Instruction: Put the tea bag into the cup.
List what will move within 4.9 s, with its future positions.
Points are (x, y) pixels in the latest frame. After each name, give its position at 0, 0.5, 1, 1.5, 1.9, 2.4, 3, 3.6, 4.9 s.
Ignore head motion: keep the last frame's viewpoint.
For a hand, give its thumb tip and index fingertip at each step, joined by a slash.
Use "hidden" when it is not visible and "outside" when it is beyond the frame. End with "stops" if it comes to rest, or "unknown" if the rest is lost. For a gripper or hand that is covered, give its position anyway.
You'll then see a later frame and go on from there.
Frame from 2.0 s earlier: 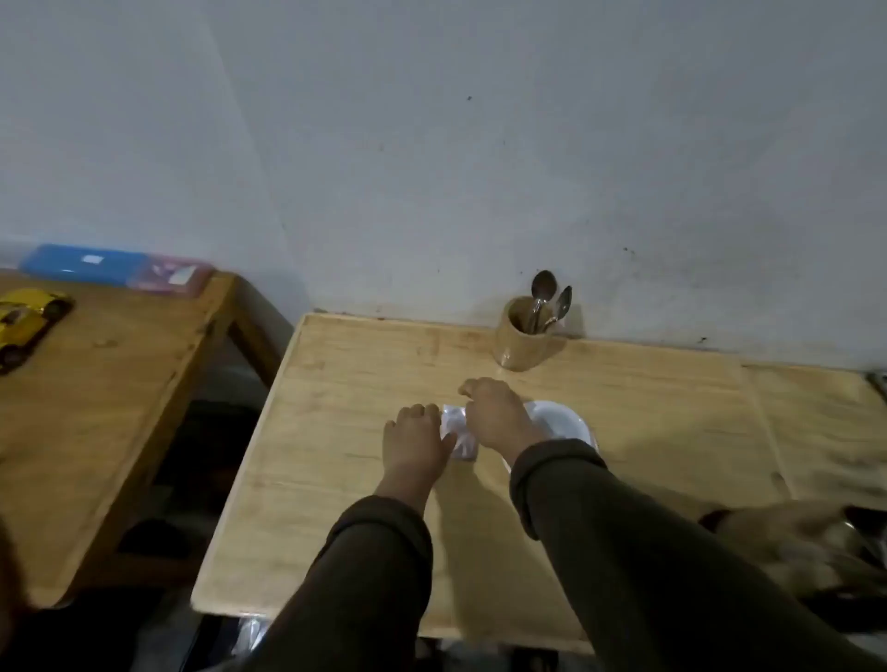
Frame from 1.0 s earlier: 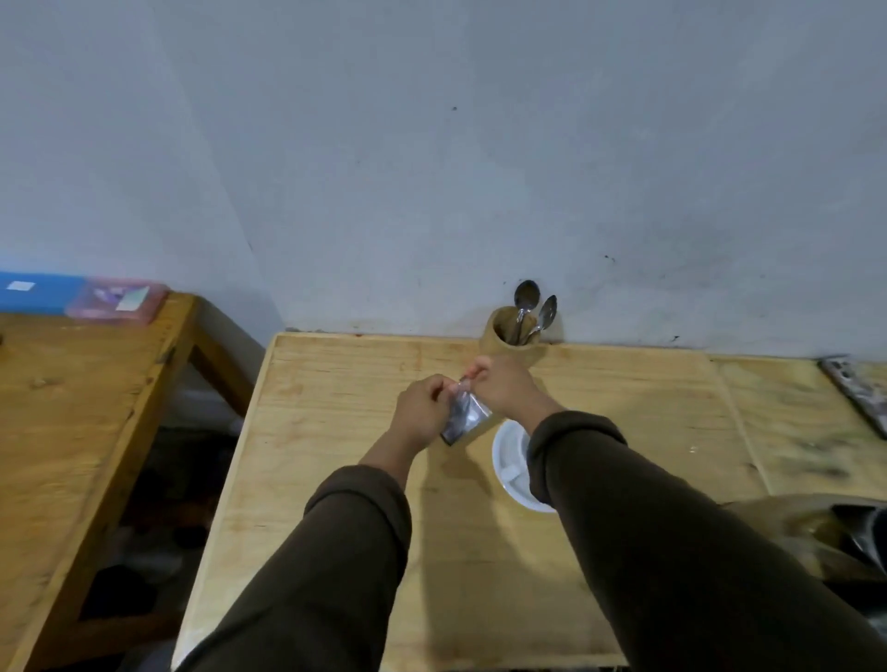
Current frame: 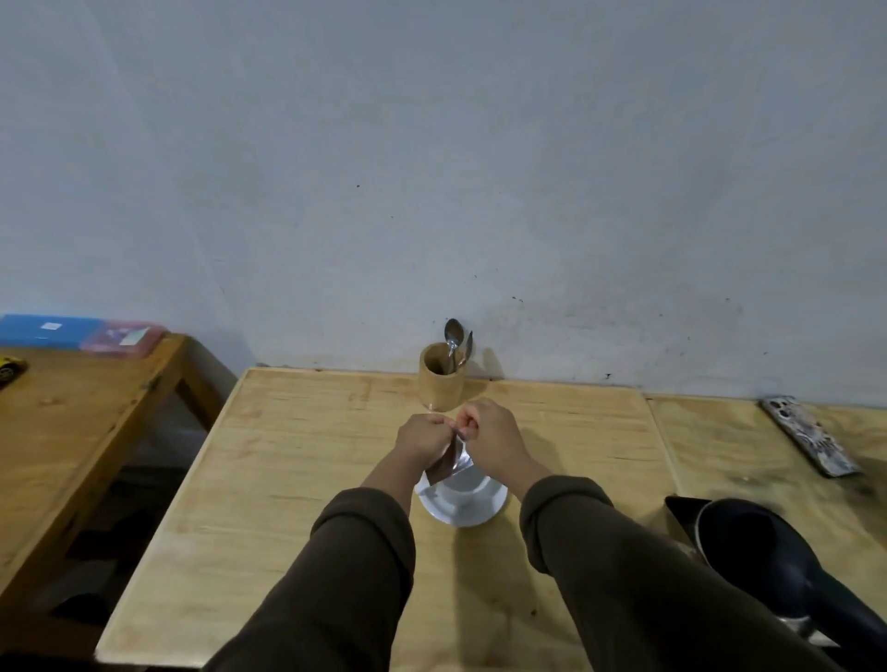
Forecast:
small silver tea sachet: (448, 459) (442, 463) (455, 462) (462, 454) (463, 449) (468, 446) (467, 444) (464, 446) (385, 471)
left hand: (453, 429)/(465, 436) (445, 431)/(454, 443) (440, 445)/(438, 459) (459, 428)/(450, 452) (453, 408)/(449, 450) (458, 413)/(446, 443) (457, 409)/(446, 444) (449, 450)/(443, 448) (367, 471)/(373, 469)
right hand: (471, 429)/(462, 436) (469, 459)/(460, 464) (479, 465)/(469, 468) (474, 460)/(468, 459) (474, 449)/(476, 463) (478, 449)/(483, 459) (479, 451)/(486, 457) (481, 454)/(472, 418) (390, 446)/(385, 447)

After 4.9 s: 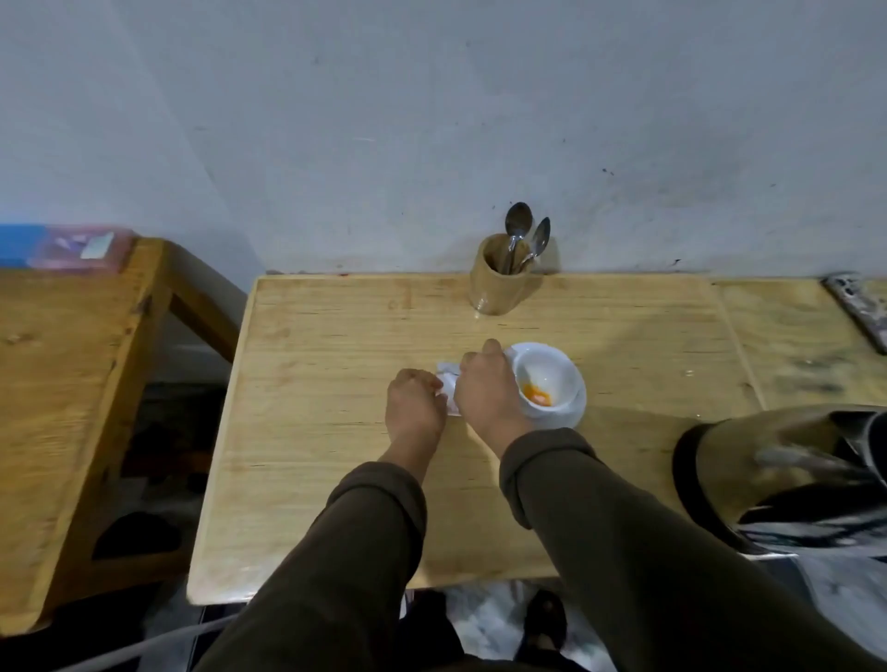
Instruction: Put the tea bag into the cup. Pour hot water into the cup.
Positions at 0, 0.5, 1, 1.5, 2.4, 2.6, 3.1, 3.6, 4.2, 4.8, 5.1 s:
steel electric kettle with black handle: (797, 478) (797, 478) (797, 478) (818, 483) (758, 427) (725, 417) (710, 410) (704, 413) (704, 409) stops
left hand: (433, 391)/(437, 387) (485, 451)/(459, 428) (594, 525)/(559, 505) (584, 522)/(550, 504) (512, 406)/(512, 427) (496, 391)/(494, 402) (502, 388)/(492, 396) stops
right hand: (466, 365)/(456, 365) (614, 384)/(603, 374) outside outside outside (880, 416)/(869, 383) (833, 373)/(818, 349) (818, 362)/(796, 337) (817, 352)/(797, 330) (807, 350)/(789, 326) (807, 347)/(788, 326)

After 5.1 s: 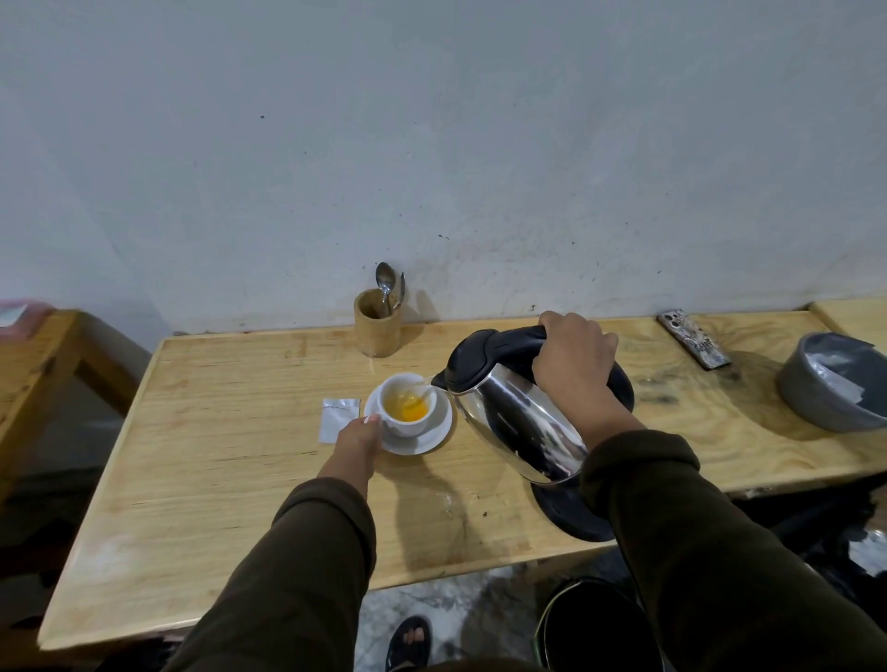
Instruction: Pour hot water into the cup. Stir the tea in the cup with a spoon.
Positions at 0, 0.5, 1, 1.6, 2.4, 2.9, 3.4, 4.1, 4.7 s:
steel electric kettle with black handle: (514, 406) (513, 407) (513, 408) (513, 409) (612, 442) (628, 456) (620, 464) (639, 429) (639, 429)
left hand: (373, 411)/(372, 422) (373, 410)/(372, 421) (375, 411)/(373, 421) (374, 410)/(375, 424) (452, 484)/(454, 487) (476, 510)/(459, 493) (479, 504)/(464, 495) (400, 489)/(383, 478) (368, 410)/(366, 410)
right hand: (555, 339)/(545, 327) (555, 342)/(545, 329) (554, 341)/(544, 327) (557, 347)/(545, 331) (703, 448)/(703, 430) (718, 487)/(721, 470) (699, 499)/(705, 477) (570, 393)/(560, 364) (417, 321)/(415, 320)

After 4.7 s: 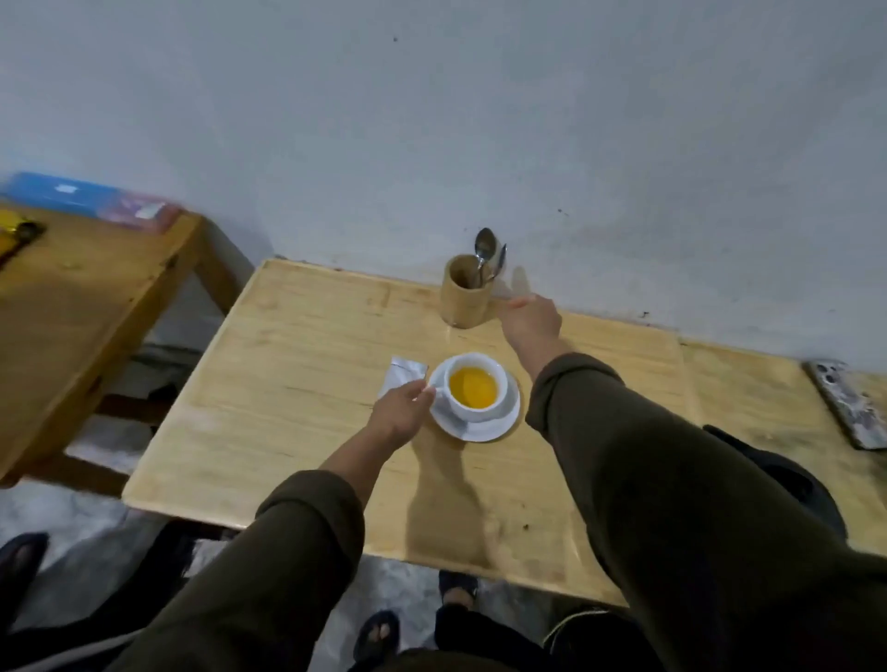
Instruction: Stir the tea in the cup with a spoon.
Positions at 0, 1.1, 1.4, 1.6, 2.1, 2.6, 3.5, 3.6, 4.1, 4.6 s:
metal spoon: (495, 273) (511, 246) (517, 345) (498, 365) (486, 392) (487, 375) stops
right hand: (506, 304)/(504, 301) (542, 219)/(539, 229) (525, 308)/(524, 304) (496, 367)/(510, 363) (498, 374)/(500, 368) (497, 357)/(496, 354) (497, 353)/(488, 354) stops

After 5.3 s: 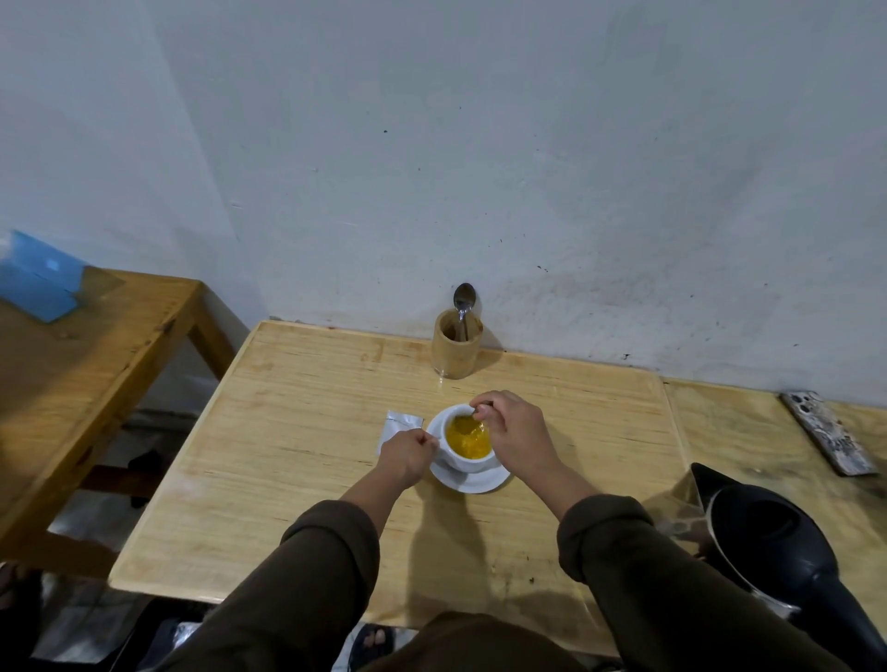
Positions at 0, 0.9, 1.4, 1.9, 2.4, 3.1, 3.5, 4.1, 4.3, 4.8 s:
metal spoon: (481, 420) (483, 428) (480, 431) (474, 432) (472, 432) (479, 419) (477, 434) (471, 434) (482, 445) (494, 479)
right hand: (484, 404)/(473, 405) (490, 400)/(480, 408) (490, 404)/(478, 414) (485, 404)/(473, 415) (483, 406)/(471, 416) (488, 404)/(475, 408) (488, 407)/(474, 417) (480, 423)/(466, 421) (488, 438)/(479, 439) (510, 503)/(502, 513)

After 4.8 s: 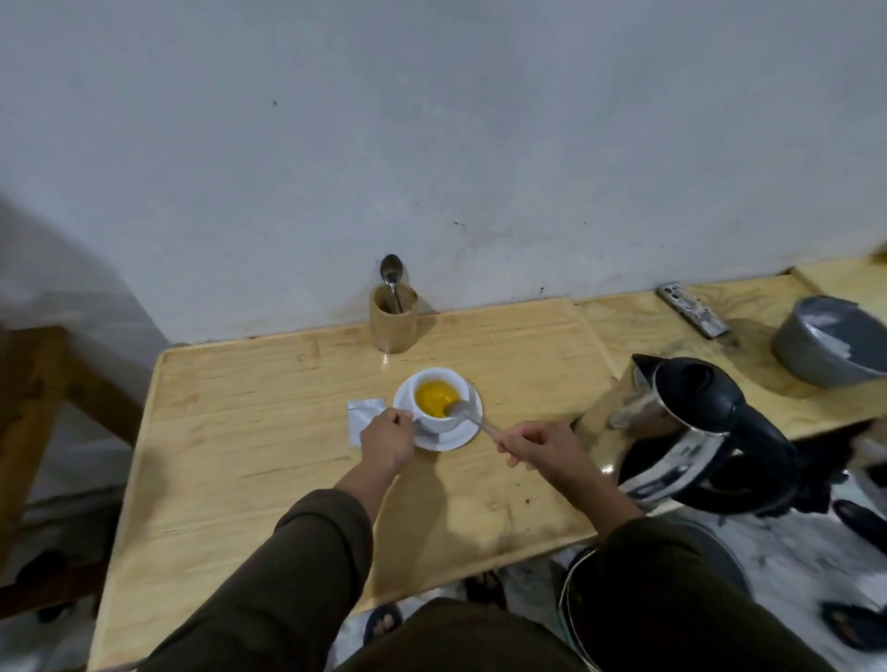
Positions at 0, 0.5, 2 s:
metal spoon: (482, 424) (520, 421) (510, 423)
left hand: (406, 409)/(405, 418) (399, 414)/(398, 417) (434, 447)/(416, 433)
right hand: (503, 439)/(496, 450) (527, 466)/(525, 458) (519, 448)/(527, 458)

